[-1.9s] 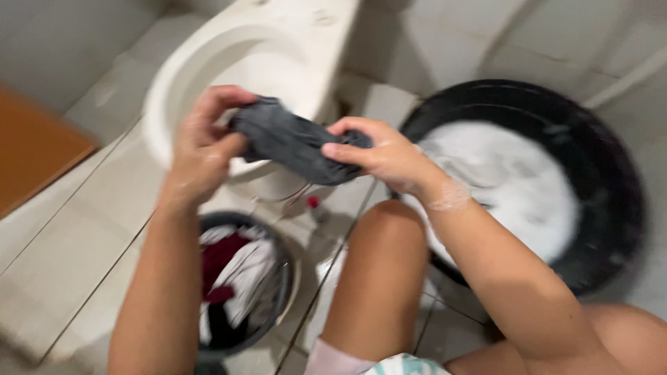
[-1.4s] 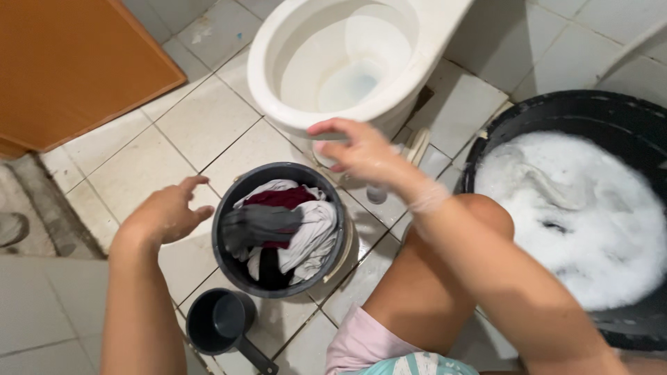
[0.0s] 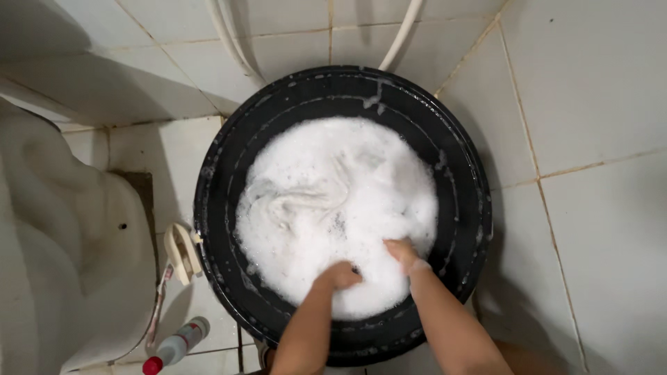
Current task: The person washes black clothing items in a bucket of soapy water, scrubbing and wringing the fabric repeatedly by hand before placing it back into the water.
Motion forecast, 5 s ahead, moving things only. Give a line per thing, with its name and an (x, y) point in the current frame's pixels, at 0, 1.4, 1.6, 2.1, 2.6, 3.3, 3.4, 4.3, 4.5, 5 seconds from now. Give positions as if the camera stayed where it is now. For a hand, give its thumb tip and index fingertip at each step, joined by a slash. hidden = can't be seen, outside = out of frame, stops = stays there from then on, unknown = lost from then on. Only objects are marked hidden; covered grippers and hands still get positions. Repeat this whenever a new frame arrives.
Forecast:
black underwear: hidden (289, 235) (299, 267) (317, 232) (348, 257) (395, 267) (403, 253) (395, 248) (346, 265) (336, 336)
left hand: (366, 279)/(361, 268) (290, 259)/(289, 214) (315, 280)/(321, 261) (242, 206)/(238, 211) (292, 250)/(292, 232) (377, 303)/(374, 279) (366, 300)/(361, 282) (303, 297)/(304, 286) (306, 303)/(312, 276) (309, 359)/(333, 294)
right hand: (374, 235)/(376, 231) (419, 228)/(418, 213) (373, 273)/(368, 226) (415, 186)/(406, 187) (427, 194)/(414, 195) (415, 217)/(399, 198) (440, 202)/(421, 188) (483, 188)/(494, 172) (402, 216)/(412, 208) (333, 316)/(351, 303)

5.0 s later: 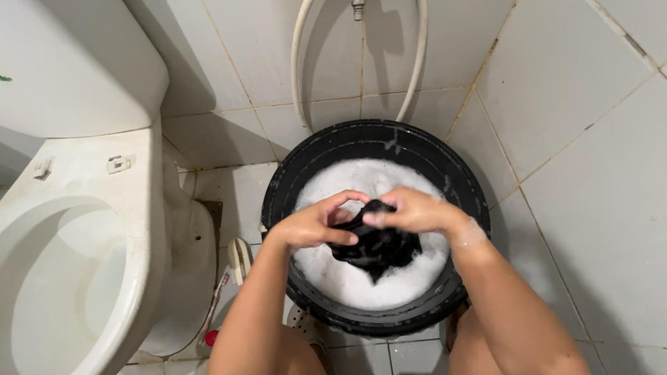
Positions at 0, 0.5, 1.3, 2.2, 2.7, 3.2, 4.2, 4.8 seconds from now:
black underwear: (370, 237) (358, 205) (364, 218) (389, 208) (366, 225) (360, 213) (363, 227) (361, 237)
left hand: (354, 242)/(368, 209) (328, 156)/(327, 154) (357, 178)/(350, 177) (374, 169)/(370, 182) (360, 200)/(355, 211) (367, 167)/(364, 165) (342, 196)/(347, 195) (372, 170)/(369, 185)
right hand: (368, 221)/(379, 227) (385, 164)/(376, 171) (382, 165)/(359, 178) (386, 186)/(368, 186) (367, 191)/(362, 201) (369, 176)/(358, 183) (360, 198)/(360, 210) (368, 186)/(352, 192)

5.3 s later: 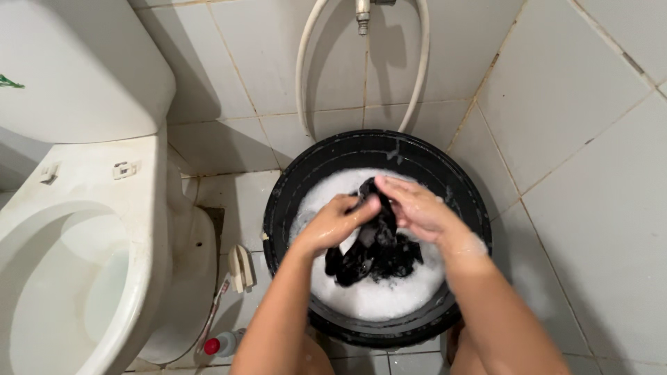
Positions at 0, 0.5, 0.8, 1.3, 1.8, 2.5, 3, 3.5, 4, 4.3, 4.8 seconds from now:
black underwear: (365, 237) (372, 223) (374, 259) (367, 232) (338, 215) (358, 233) (373, 246) (371, 221) (367, 224) (376, 223) (360, 206)
left hand: (375, 205)/(368, 214) (397, 201)/(388, 192) (373, 172)/(370, 189) (361, 200)/(362, 213) (300, 153)/(307, 154) (399, 205)/(393, 205) (366, 206)/(359, 221) (403, 210)/(394, 213) (385, 187)/(379, 195) (349, 173)/(347, 174) (331, 167)/(325, 161)
right hand: (379, 179)/(368, 184) (379, 177)/(366, 188) (383, 188)/(369, 193) (374, 188)/(363, 201) (355, 202)/(346, 217) (376, 192)/(363, 200) (381, 193)/(373, 207) (391, 199)/(376, 187) (382, 185)/(376, 202) (394, 176)/(377, 185) (384, 195)/(378, 204)

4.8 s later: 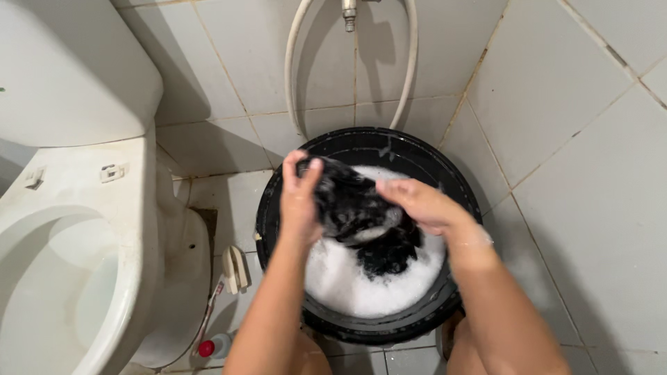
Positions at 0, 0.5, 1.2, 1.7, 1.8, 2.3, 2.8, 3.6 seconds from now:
black underwear: (352, 203) (357, 224) (357, 219) (355, 217) (348, 229) (335, 215) (364, 236) (343, 228)
left hand: (322, 164)/(316, 158) (340, 156)/(336, 173) (343, 172)/(340, 168) (350, 166)/(350, 178) (357, 186)/(360, 201) (277, 152)/(280, 153) (343, 159)/(337, 180) (400, 214)/(394, 201)
right hand: (377, 192)/(371, 201) (361, 192)/(349, 205) (373, 181)/(362, 191) (370, 172)/(349, 193) (374, 170)/(353, 190) (358, 197)/(351, 214) (363, 193)/(361, 202) (376, 178)/(358, 184)

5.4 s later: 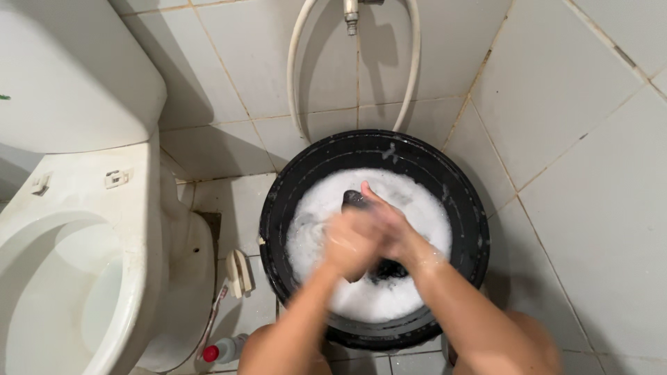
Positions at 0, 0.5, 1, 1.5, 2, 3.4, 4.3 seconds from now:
black underwear: (356, 214) (363, 237) (377, 222) (393, 227) (373, 206) (397, 188) hidden
left hand: (377, 223)/(366, 226) (366, 182)/(356, 200) (324, 199)/(300, 217) (359, 227)/(365, 233) (399, 207)/(396, 204) (377, 245)/(372, 234) (388, 194)/(378, 208)
right hand: (367, 188)/(349, 204) (364, 198)/(352, 207) (404, 179)/(404, 167) (424, 163)/(408, 158) (380, 196)/(369, 206) (396, 184)/(428, 130) (384, 192)/(358, 192)

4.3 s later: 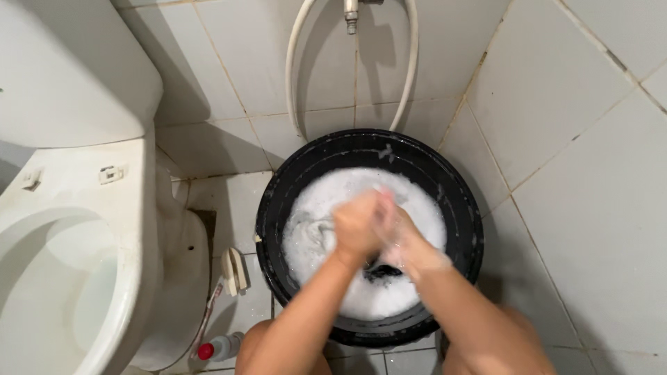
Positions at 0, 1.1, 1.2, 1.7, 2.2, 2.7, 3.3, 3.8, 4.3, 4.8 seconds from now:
black underwear: hidden (374, 236) (375, 238) (361, 232) (348, 218) (350, 228) (361, 240) (367, 231) (373, 221) (418, 178)
left hand: (389, 196)/(379, 209) (407, 219)/(402, 221) (365, 177)/(365, 194) (348, 212)/(350, 211) (336, 177)/(333, 182) (331, 171)/(327, 186) (326, 191)/(328, 195) (395, 208)/(391, 216) (328, 178)/(352, 189) (354, 210)/(356, 203)
right hand: (385, 194)/(359, 194) (377, 197)/(361, 202) (372, 203)/(358, 209) (372, 206)/(369, 215) (364, 189)/(353, 195) (370, 196)/(363, 211) (368, 211)/(376, 218) (367, 197)/(355, 207) (384, 192)/(379, 160) (450, 158)/(458, 128)

